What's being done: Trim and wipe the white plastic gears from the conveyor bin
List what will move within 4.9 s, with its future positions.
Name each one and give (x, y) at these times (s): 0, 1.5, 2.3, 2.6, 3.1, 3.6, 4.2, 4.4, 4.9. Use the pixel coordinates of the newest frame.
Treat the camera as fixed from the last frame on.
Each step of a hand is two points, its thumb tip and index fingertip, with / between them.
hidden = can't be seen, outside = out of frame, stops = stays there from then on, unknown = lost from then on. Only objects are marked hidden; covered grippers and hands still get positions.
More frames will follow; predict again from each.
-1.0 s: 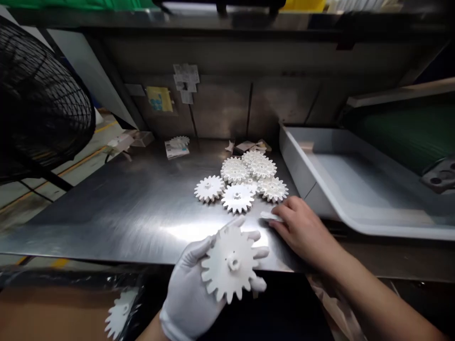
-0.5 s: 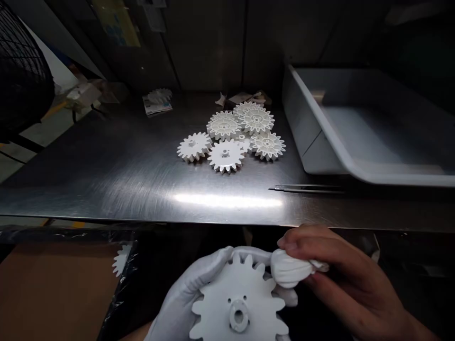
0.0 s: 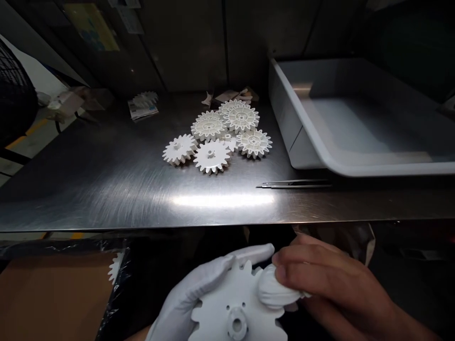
white plastic gear: (237, 316) (253, 326) (253, 331) (254, 331) (250, 329) (254, 330) (259, 338) outside outside
white wiping cloth: (279, 288) (271, 288) (282, 246) (285, 257) (289, 278) (299, 255) (320, 286) (305, 305) (283, 289)
left hand: (238, 250)/(262, 248) (246, 250)/(261, 293) (252, 249)/(311, 320) (250, 250)/outside (244, 250)/(285, 339) (244, 245)/(298, 334) (258, 255)/outside (270, 261)/(323, 335) (269, 255)/outside
right hand: (305, 283)/(278, 284) (287, 283)/(270, 288) (284, 244)/(272, 246) (284, 256)/(276, 263) (301, 276)/(289, 286) (307, 257)/(293, 254) (313, 274)/(315, 296) (309, 284)/(307, 307) (293, 283)/(281, 288)

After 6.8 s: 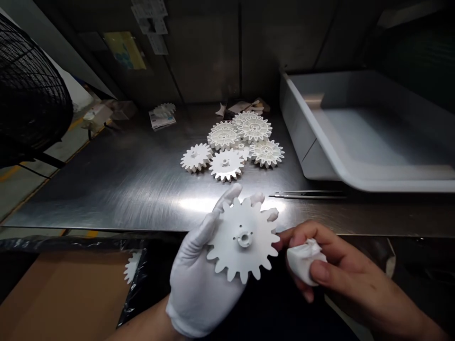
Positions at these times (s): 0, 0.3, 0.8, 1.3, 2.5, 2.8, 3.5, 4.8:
white plastic gear: (243, 239) (245, 241) (261, 306) (241, 290) (262, 307) (256, 305) (268, 328) (257, 324)
white wiping cloth: (306, 261) (291, 257) (283, 265) (304, 246) (294, 280) (294, 258) (313, 294) (309, 295)
left hand: (216, 212)/(233, 187) (210, 212)/(227, 187) (265, 270)/(296, 286) (225, 234)/(262, 229) (250, 242)/(283, 243) (247, 242)/(275, 246) (258, 265)/(288, 243) (252, 249)/(288, 245)
right hand: (312, 264)/(294, 250) (297, 262)/(287, 248) (289, 277)/(277, 274) (308, 248)/(301, 237) (327, 287)/(294, 286) (314, 271)/(289, 266) (306, 274)/(310, 293) (336, 306)/(315, 300)

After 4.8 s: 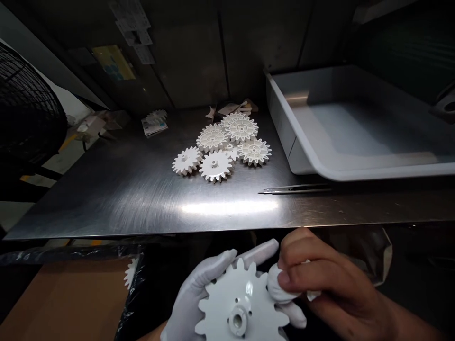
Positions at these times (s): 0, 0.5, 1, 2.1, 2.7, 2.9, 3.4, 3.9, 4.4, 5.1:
white plastic gear: (240, 314) (236, 304) (232, 294) (252, 330) (237, 293) (231, 284) (229, 281) (226, 282) (222, 276) (224, 261)
white wiping cloth: (282, 283) (288, 255) (292, 237) (284, 283) (277, 243) (301, 230) (270, 270) (289, 248) (293, 258) (263, 257)

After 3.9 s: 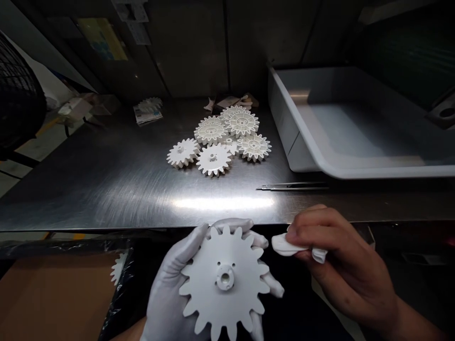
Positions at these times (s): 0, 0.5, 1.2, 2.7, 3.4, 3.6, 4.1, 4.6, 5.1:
white plastic gear: (225, 279) (221, 273) (222, 257) hidden (121, 174) stops
white wiping cloth: (291, 245) (296, 255) (266, 254) (261, 205) (257, 206) (265, 239) outside outside outside
white plastic gear: (183, 152) (183, 152) (183, 152) (183, 152) (184, 153) (202, 191) outside outside outside
left hand: (213, 225)/(241, 208) (201, 222)/(231, 206) (197, 218)/(231, 206) unknown
right hand: (304, 254)/(292, 245) (304, 262)/(292, 248) (286, 264)/(263, 254) (269, 209)/(262, 203) (266, 208)/(258, 204) (265, 230)/(259, 227) outside outside outside

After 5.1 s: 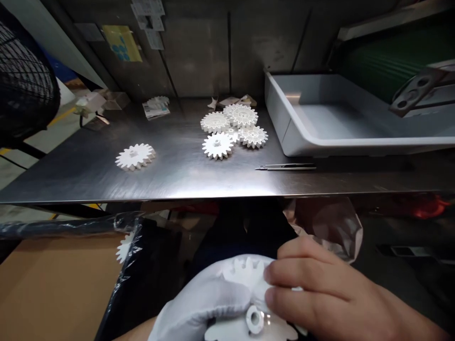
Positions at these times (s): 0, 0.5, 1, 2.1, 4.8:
white wiping cloth: (274, 287) (268, 235) (271, 219) (270, 195) (265, 186)
white plastic gear: (252, 308) (248, 263) (253, 253) (253, 239) (221, 214)
left hand: (260, 292)/(283, 265) (252, 243)/(269, 230) (259, 242)/(281, 232) (257, 230)/(280, 216) (204, 203)/(211, 194)
right hand: (301, 308)/(273, 297) (293, 236)/(270, 234) (292, 221)/(271, 230) (285, 194)/(269, 198) (275, 194)/(262, 180)

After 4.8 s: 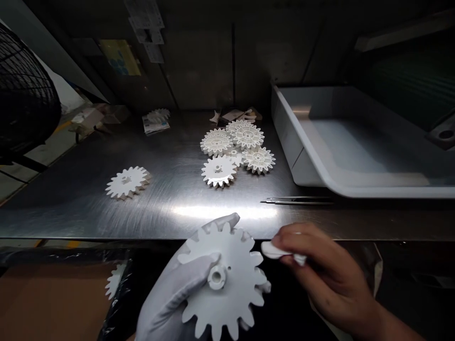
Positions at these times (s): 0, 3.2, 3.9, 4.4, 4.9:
white wiping cloth: (277, 250) (290, 277) (286, 269) (288, 235) (280, 231)
white plastic gear: (220, 278) hidden (223, 257) (233, 280) (217, 243)
right hand: (289, 259)/(274, 247) (300, 281)/(287, 266) (292, 275)/(281, 262) (296, 244)/(286, 234) (286, 242)/(276, 228)

